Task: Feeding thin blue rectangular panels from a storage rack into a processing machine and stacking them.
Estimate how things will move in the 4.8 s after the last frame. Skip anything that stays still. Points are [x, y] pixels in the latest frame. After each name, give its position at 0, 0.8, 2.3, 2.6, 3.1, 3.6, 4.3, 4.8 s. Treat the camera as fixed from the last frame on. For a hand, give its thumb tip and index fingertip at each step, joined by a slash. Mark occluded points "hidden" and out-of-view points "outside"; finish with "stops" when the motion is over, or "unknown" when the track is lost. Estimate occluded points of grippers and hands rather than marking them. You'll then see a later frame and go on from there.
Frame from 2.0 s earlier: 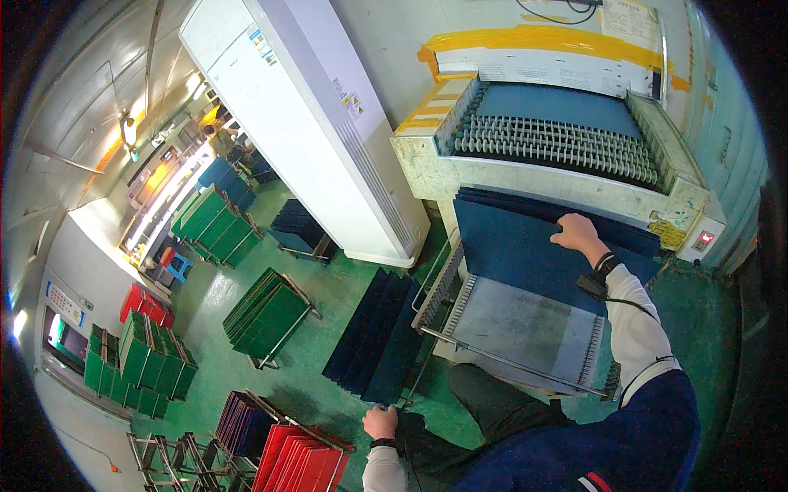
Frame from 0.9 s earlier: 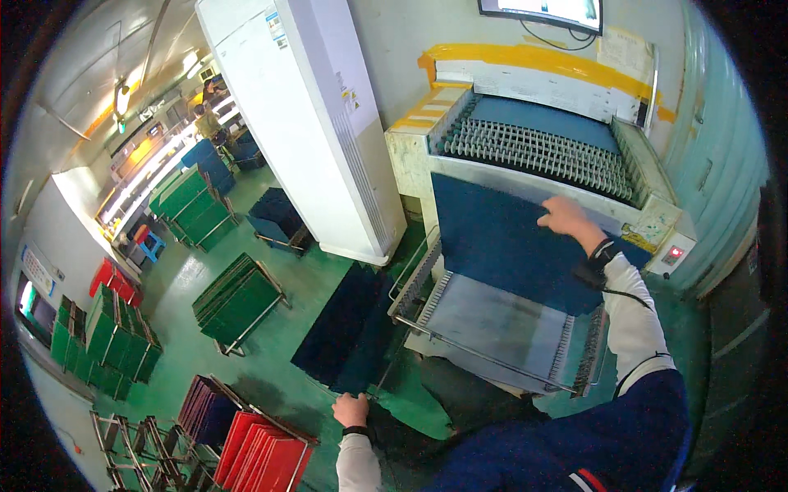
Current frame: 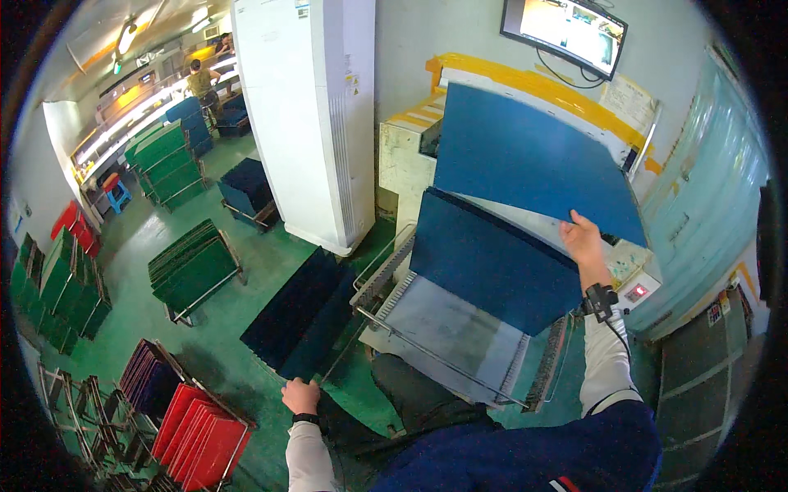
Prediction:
thin blue rectangular panel: [536, 160] [523, 172] [524, 158] [521, 150] stops
right hand: [575, 213]/[572, 211] [531, 220]/[529, 221] [528, 204]/[522, 210] [522, 207]/[514, 215] [511, 247]/[513, 238] [507, 252]/[511, 247] [509, 262]/[514, 248] [510, 260]/[514, 249]

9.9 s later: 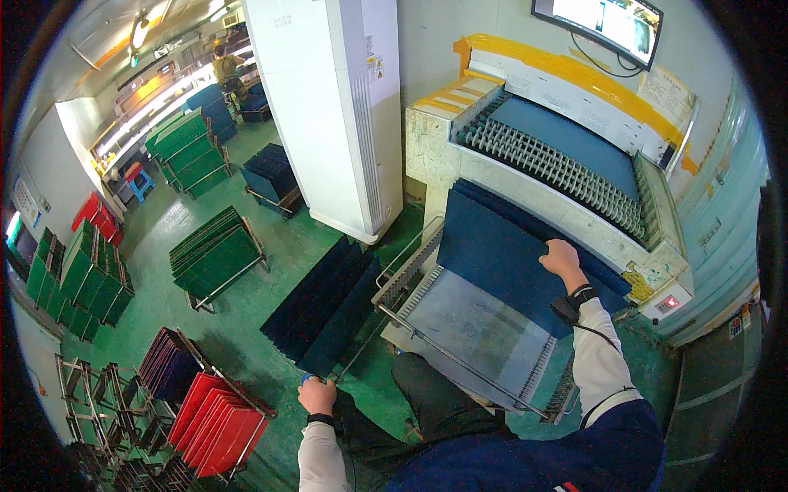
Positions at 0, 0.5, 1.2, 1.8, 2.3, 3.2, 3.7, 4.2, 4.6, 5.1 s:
thin blue rectangular panel: [521, 261] [522, 262] [523, 260] [511, 265] [473, 307] [686, 164] [693, 175] [643, 143] [629, 128] [546, 152]
right hand: [543, 259]/[548, 247] [542, 261]/[548, 247] [546, 258]/[548, 246] [544, 259]/[549, 252] [553, 248]/[561, 229] [625, 200]/[617, 195] [573, 199]/[569, 199] [561, 201]/[552, 206] [562, 197]/[554, 201] [563, 197]/[555, 200]

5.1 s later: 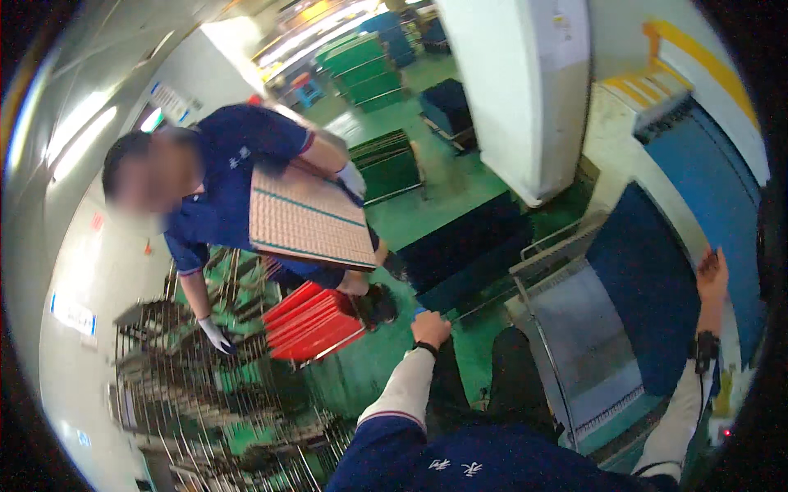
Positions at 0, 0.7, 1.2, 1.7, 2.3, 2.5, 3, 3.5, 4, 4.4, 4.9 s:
thin blue rectangular panel: [714, 209] [619, 177] stops
right hand: [716, 247]/[709, 246] [690, 252]/[691, 246] [677, 282]/[680, 261] [685, 272]/[691, 259] [685, 275]/[695, 260] stops

